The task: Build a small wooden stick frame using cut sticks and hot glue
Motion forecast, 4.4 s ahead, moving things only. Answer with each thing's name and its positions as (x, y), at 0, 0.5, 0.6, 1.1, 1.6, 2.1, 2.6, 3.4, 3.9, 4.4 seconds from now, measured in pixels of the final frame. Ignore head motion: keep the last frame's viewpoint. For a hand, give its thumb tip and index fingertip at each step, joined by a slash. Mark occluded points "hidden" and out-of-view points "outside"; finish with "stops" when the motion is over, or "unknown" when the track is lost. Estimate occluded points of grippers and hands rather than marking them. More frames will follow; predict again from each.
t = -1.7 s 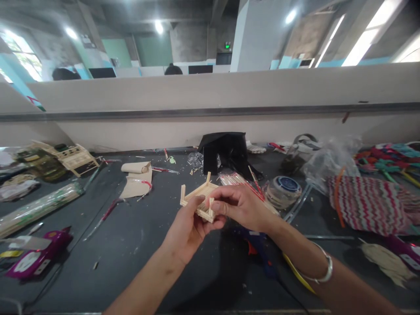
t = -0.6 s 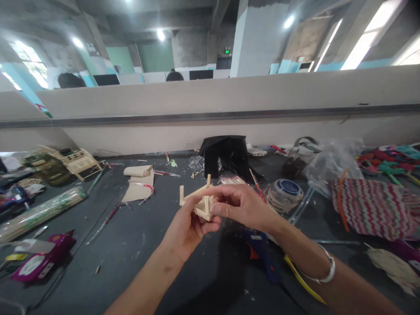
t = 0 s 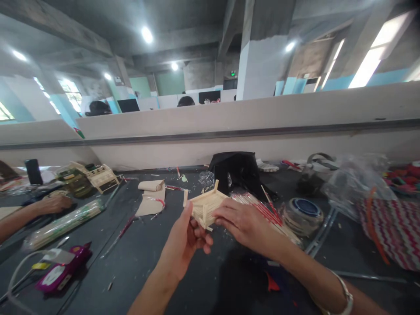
wooden stick frame with corner posts: (205, 205) (190, 258) (191, 262) stops
left hand: (193, 204)/(207, 217) (178, 291)/(182, 278) (182, 299)/(187, 289) (193, 310)/(197, 299) (193, 307)/(199, 301) (193, 308)/(199, 299) stops
right hand: (218, 219)/(213, 222) (206, 277)/(200, 283) (207, 284)/(201, 290) (206, 304)/(194, 289) (197, 305)/(191, 305) (197, 305)/(191, 306) (199, 307)/(191, 303) (199, 312)/(191, 300) (198, 305)/(192, 303) (202, 307)/(193, 299)

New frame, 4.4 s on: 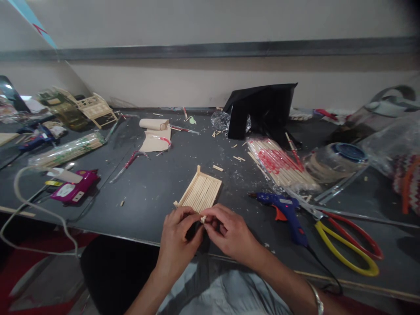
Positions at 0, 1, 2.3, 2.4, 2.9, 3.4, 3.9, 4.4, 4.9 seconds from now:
left hand: (199, 225)/(204, 217) (199, 224)/(205, 220) (174, 218)/(177, 217) (166, 214)/(169, 213) (166, 207)/(168, 206) (178, 211)/(174, 185) stops

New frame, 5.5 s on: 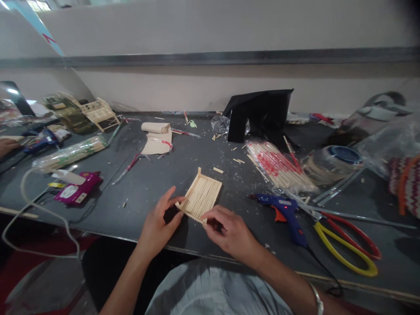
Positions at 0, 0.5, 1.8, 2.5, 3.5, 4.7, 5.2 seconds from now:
wooden stick frame with corner posts: (201, 197) (201, 197) (200, 198) (200, 194) (205, 196) (222, 192) (215, 203)
left hand: (181, 211)/(176, 189) (181, 211)/(176, 188) (181, 211)/(176, 188) (184, 215)/(183, 193) (189, 215)/(193, 198) (217, 214)/(210, 190) (203, 226)/(207, 206)
right hand: (207, 224)/(202, 223) (207, 225)/(202, 224) (208, 228)/(200, 216) (224, 204)/(211, 191) (219, 223)/(219, 210) (243, 207)/(234, 191) (241, 226)/(235, 213)

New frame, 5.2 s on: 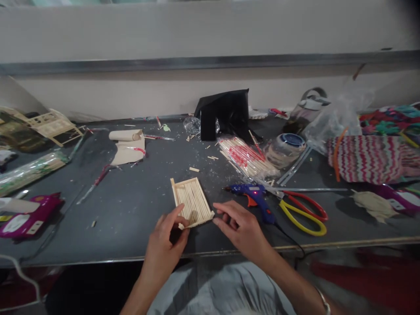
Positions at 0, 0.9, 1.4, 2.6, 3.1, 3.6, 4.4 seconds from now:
right hand: (217, 219)/(211, 208) (212, 219)/(208, 212) (211, 217)/(207, 214) (211, 217)/(208, 218) stops

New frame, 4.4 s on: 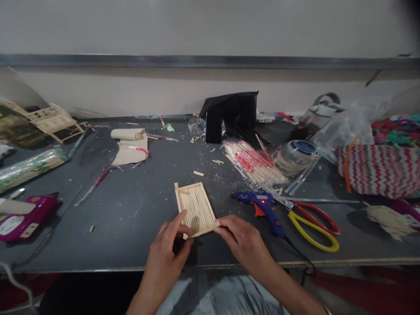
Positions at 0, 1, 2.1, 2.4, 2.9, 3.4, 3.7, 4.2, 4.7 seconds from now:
wooden stick frame with corner posts: (196, 208) (196, 209) (196, 208) (196, 209) (196, 209) (186, 206) (187, 206) (188, 206) (172, 197)
left hand: (186, 237)/(188, 213) (186, 237)/(188, 213) (187, 236)/(188, 214) (187, 237)/(187, 214) (188, 237)/(185, 212) (173, 227)/(160, 198) (173, 227)/(160, 198) (175, 227)/(161, 196) (156, 212)/(145, 188)
right hand: (217, 226)/(214, 229) (217, 227)/(214, 230) (222, 230)/(218, 225) (218, 228)/(217, 229) (220, 228)/(219, 233) (220, 229)/(216, 231) (205, 227)/(203, 221) (213, 223)/(208, 233) (218, 243)/(219, 254)

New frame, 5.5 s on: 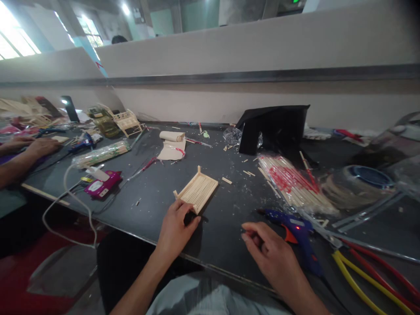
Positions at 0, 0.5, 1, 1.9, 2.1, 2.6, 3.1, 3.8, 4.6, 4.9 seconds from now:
wooden stick frame with corner posts: (197, 192) (198, 209) (200, 210) (195, 211) (195, 212) stops
left hand: (197, 216)/(197, 212) (175, 213)/(177, 194) (177, 207)/(177, 204) (174, 196)/(177, 192) (178, 199)/(175, 189) (183, 192)/(184, 190) (182, 190)/(184, 195) (184, 187)/(183, 197) (182, 189)/(183, 197) (182, 190)/(184, 197)
right hand: (245, 235)/(242, 231) (243, 243)/(239, 241) (243, 243)/(239, 242) (197, 256)/(189, 242) (209, 259)/(198, 256) (220, 241)/(212, 227) (220, 242)/(212, 230) (209, 240)/(202, 225) stops

